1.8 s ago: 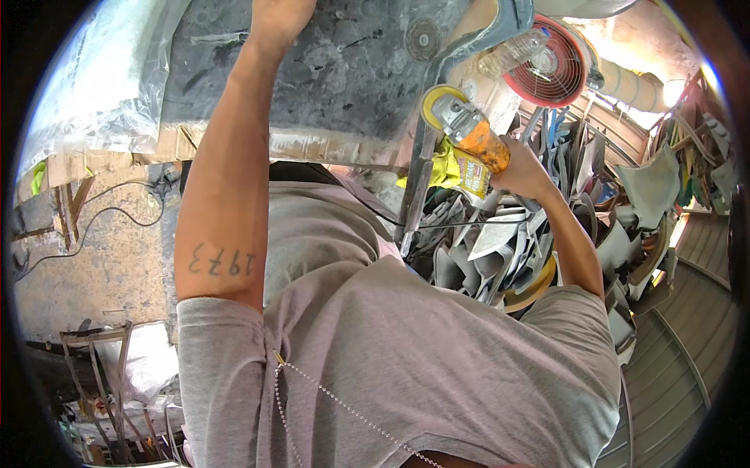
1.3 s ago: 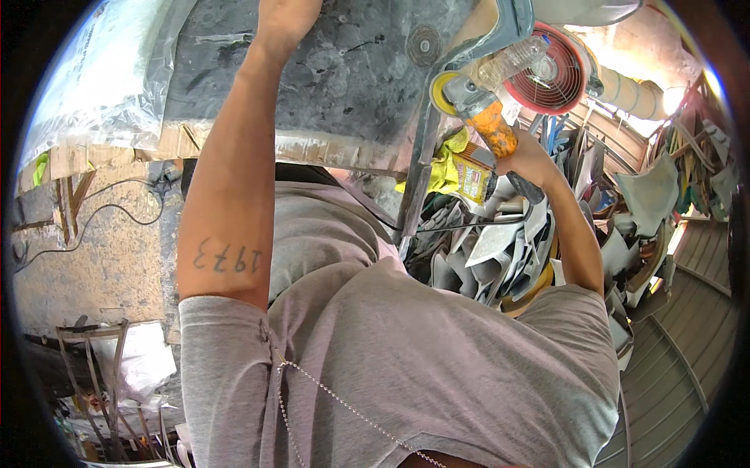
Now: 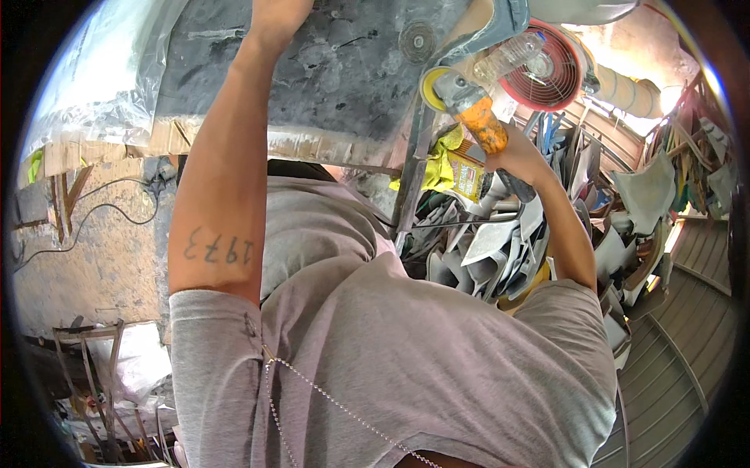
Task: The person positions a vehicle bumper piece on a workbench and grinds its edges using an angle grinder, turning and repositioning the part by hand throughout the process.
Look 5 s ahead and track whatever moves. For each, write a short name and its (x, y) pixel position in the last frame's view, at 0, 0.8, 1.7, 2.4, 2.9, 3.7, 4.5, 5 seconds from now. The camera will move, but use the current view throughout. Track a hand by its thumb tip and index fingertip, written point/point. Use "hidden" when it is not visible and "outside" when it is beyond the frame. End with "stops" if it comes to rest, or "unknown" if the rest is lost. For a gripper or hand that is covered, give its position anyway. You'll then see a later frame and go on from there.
orange angle grinder with yellow disc: (476, 116) (475, 123) (480, 145) (469, 157) (463, 162) (465, 152) (462, 134) (471, 122)
right hand: (490, 167)/(483, 140) (492, 172)/(485, 144) (491, 191)/(490, 162) (486, 193)/(485, 165) (484, 192)/(481, 165) (483, 190)/(482, 162) (483, 176)/(480, 149) (488, 172)/(479, 142)

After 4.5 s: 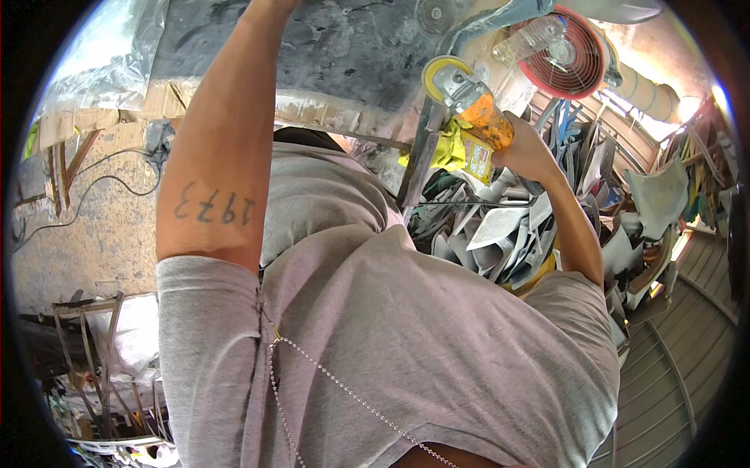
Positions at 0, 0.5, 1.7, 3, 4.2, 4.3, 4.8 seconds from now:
orange angle grinder with yellow disc: (478, 111) (489, 99) (471, 148) (436, 120) (451, 85) stops
left hand: outside outside (454, 155)/(423, 150) (454, 141)/(431, 157) (471, 106)/(451, 118) stops
right hand: (497, 157)/(496, 129) (504, 153)/(496, 121) (441, 182)/(446, 161) (446, 199)/(441, 147) (444, 160)/(441, 116) stops

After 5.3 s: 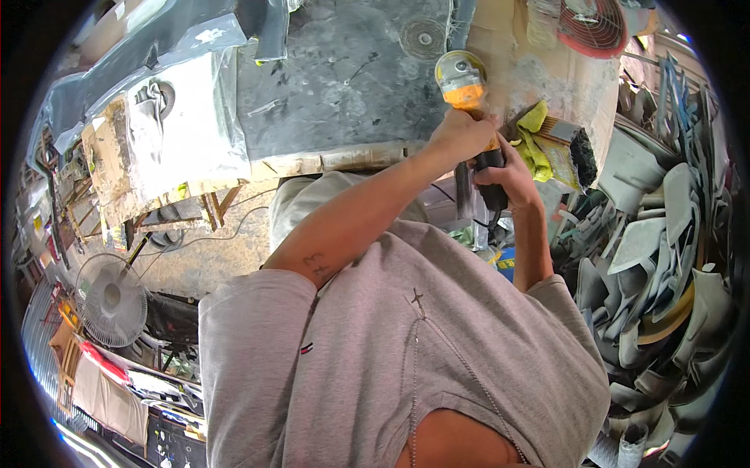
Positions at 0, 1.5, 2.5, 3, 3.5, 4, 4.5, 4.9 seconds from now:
orange angle grinder with yellow disc: (468, 104) (479, 136) (472, 101) (485, 119) (509, 153) (506, 148) (501, 133) (495, 112)
left hand: (494, 118)/(488, 134) (505, 151)/(497, 168) (501, 115)/(499, 129) (516, 132)/(510, 143) (538, 173)/(529, 179) (534, 165)/(530, 172) (530, 144)/(524, 149) (527, 123)/(523, 128)
right hand: (478, 177)/(474, 134) (488, 211)/(487, 162) (486, 176)/(480, 136) (501, 192)/(494, 149) (530, 225)/(521, 184) (533, 218)/(523, 177) (535, 205)/(521, 158) (531, 186)/(517, 142)

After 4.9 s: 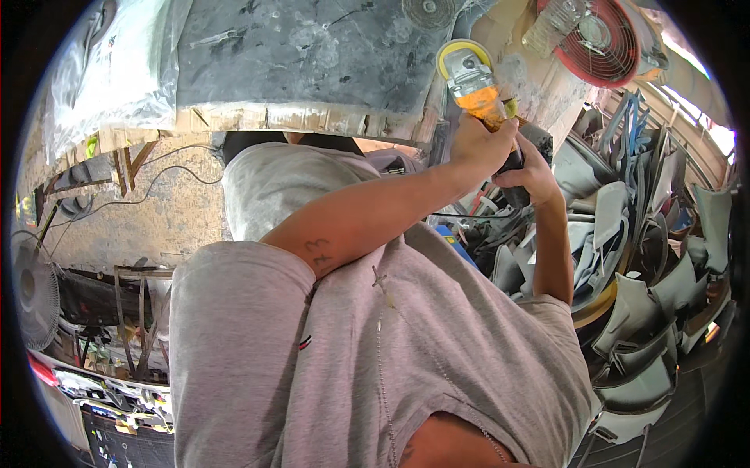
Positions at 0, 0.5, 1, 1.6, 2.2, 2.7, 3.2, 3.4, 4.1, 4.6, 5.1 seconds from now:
orange angle grinder with yellow disc: (478, 101) (479, 91) (431, 87) (163, 177) (349, 46) outside outside outside outside outside outside
left hand: (511, 121)/(500, 123) (515, 122)/(506, 109) (438, 163)/(446, 130) (236, 213)/(218, 159) (286, 156)/(287, 69) (314, 30)/outside (293, 13)/outside (291, 7)/outside (279, 18)/outside (282, 17)/outside (289, 23)/(290, 3)
right hand: (500, 183)/(490, 135) (479, 175)/(476, 131) (378, 187)/(411, 126) (197, 272)/(190, 180) (276, 95)/(300, 56) outside outside outside outside outside outside

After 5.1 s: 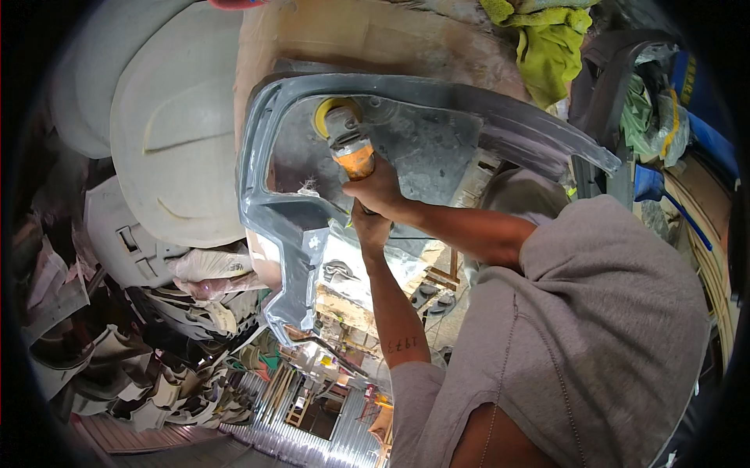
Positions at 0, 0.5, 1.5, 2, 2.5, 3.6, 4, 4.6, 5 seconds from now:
left hand: (391, 199)/(379, 189) (397, 196)/(378, 185) (392, 195)/(368, 182) (390, 198)/(366, 182) (388, 200)/(364, 185) (389, 204)/(374, 194) (387, 201)/(371, 191) (391, 195)/(364, 181) (389, 199)/(367, 188)

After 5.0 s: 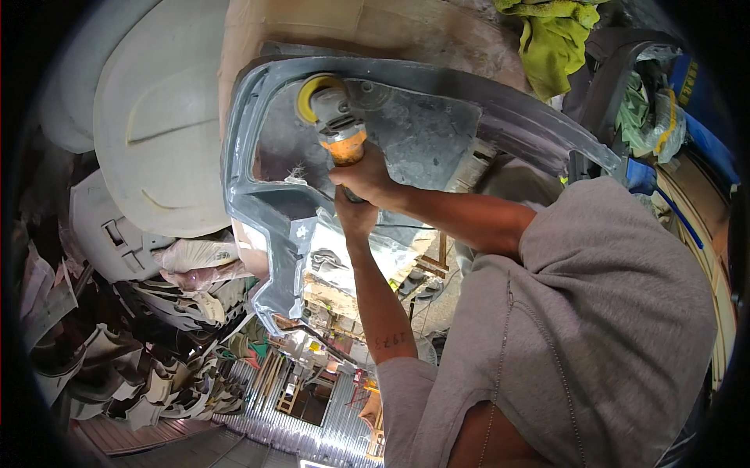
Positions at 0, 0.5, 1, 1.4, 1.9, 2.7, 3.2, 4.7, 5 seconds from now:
left hand: (379, 187)/(356, 174) (380, 185)/(352, 168) (379, 183)/(354, 168) (379, 181)/(357, 168) (375, 189)/(359, 182) (377, 185)/(357, 173) (381, 182)/(358, 170) (385, 179)/(371, 173) (387, 177)/(371, 168)

